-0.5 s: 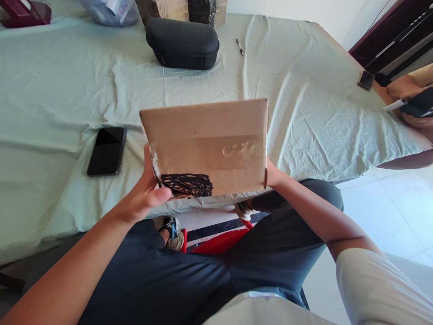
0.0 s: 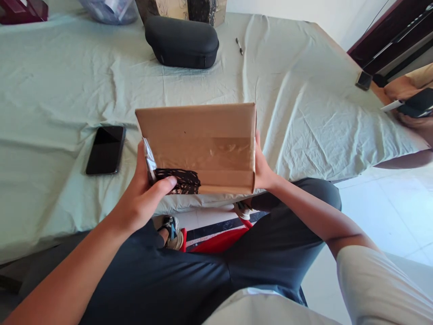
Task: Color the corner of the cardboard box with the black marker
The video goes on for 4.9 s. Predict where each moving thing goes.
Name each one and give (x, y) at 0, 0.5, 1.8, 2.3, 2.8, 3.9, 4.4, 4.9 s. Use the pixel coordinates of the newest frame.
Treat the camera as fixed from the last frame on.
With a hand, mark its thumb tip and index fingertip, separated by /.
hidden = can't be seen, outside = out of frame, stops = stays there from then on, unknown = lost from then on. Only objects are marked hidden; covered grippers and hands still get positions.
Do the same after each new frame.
cardboard box with a black-colored corner: (200, 149) (164, 145) (173, 142) (183, 142) (184, 138) (187, 138) (181, 139) (144, 128)
black marker: hidden hidden (281, 82) (231, 144) (217, 166) (210, 176) (235, 144) (235, 149)
left hand: (171, 180)/(161, 135) (153, 191)/(100, 107) (168, 176)/(120, 96) (177, 168)/(123, 98) (178, 168)/(125, 108) (180, 167)/(127, 107) (175, 164)/(120, 105) (155, 179)/(80, 111)
right hand: (228, 194)/(228, 122) (218, 170)/(213, 135) (253, 86)/(242, 89) (201, 129)/(196, 119) (195, 151)/(190, 153) (190, 165)/(186, 162) (212, 135)/(209, 130) (235, 155)/(231, 146)

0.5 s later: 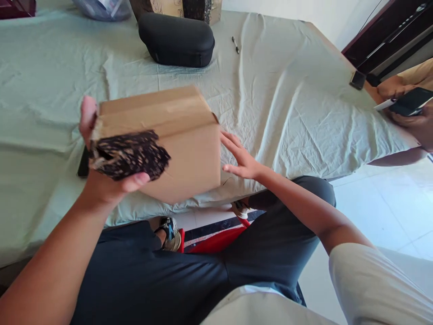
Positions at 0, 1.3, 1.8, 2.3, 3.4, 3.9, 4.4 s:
cardboard box with a black-colored corner: (159, 144) (168, 142) (179, 142) (179, 138) (182, 137) (177, 139) (139, 127)
black marker: hidden (275, 80) (226, 144) (213, 165) (205, 176) (231, 143) (232, 148)
left hand: (149, 192)/(90, 107) (163, 176)/(111, 94) (173, 168)/(115, 96) (174, 168)/(118, 107) (176, 167)/(120, 106) (171, 164)/(112, 104) (151, 180)/(70, 110)
right hand: (215, 169)/(210, 135) (248, 84)/(237, 87) (194, 129)/(190, 118) (190, 150)/(184, 153) (185, 165)/(181, 162) (207, 134)/(204, 129) (232, 154)/(228, 145)

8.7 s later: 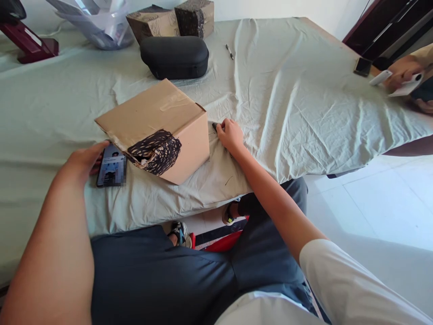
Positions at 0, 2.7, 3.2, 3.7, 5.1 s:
cardboard box with a black-colored corner: (156, 132) (156, 132) (156, 132) (165, 133) (184, 155)
right hand: (218, 124)/(219, 129) (220, 126)/(222, 129) (222, 122)/(222, 126) (207, 137)/(197, 138) (226, 156)/(214, 131)

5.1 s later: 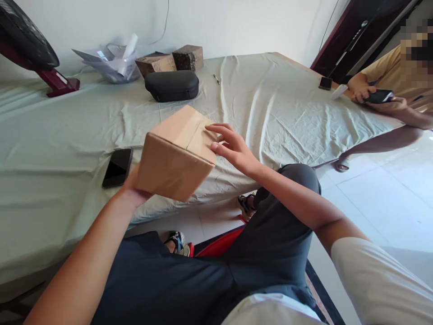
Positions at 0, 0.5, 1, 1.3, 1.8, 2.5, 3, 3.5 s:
cardboard box with a black-colored corner: (178, 153) (191, 146) (196, 142) (180, 140) (179, 148) (169, 151) (165, 146) (172, 147)
left hand: (160, 151)/(170, 157) (120, 154)/(162, 150) (164, 175)/(159, 138) (160, 173)/(160, 144) (164, 174)/(156, 144) (164, 176)/(133, 135) (153, 165)/(134, 137) (160, 169)/(141, 139)
right hand: (205, 143)/(198, 130) (211, 142)/(210, 140) (219, 145)/(210, 120) (212, 174)/(211, 114) (211, 178)/(206, 122) (207, 142)/(206, 136) (206, 147)/(208, 140) (201, 148)/(189, 132)

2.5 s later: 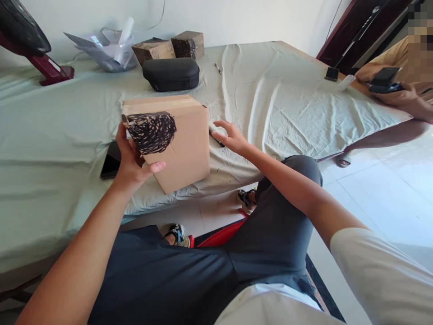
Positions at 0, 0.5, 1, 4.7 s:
cardboard box with a black-colored corner: (169, 142) (165, 136) (172, 138) (178, 126)
left hand: (164, 166)/(131, 123) (153, 155)/(132, 126) (159, 160)/(140, 128) (113, 159)/(105, 166)
right hand: (208, 133)/(207, 127) (207, 139)/(209, 132) (202, 138)/(190, 122) (204, 162)/(204, 121)

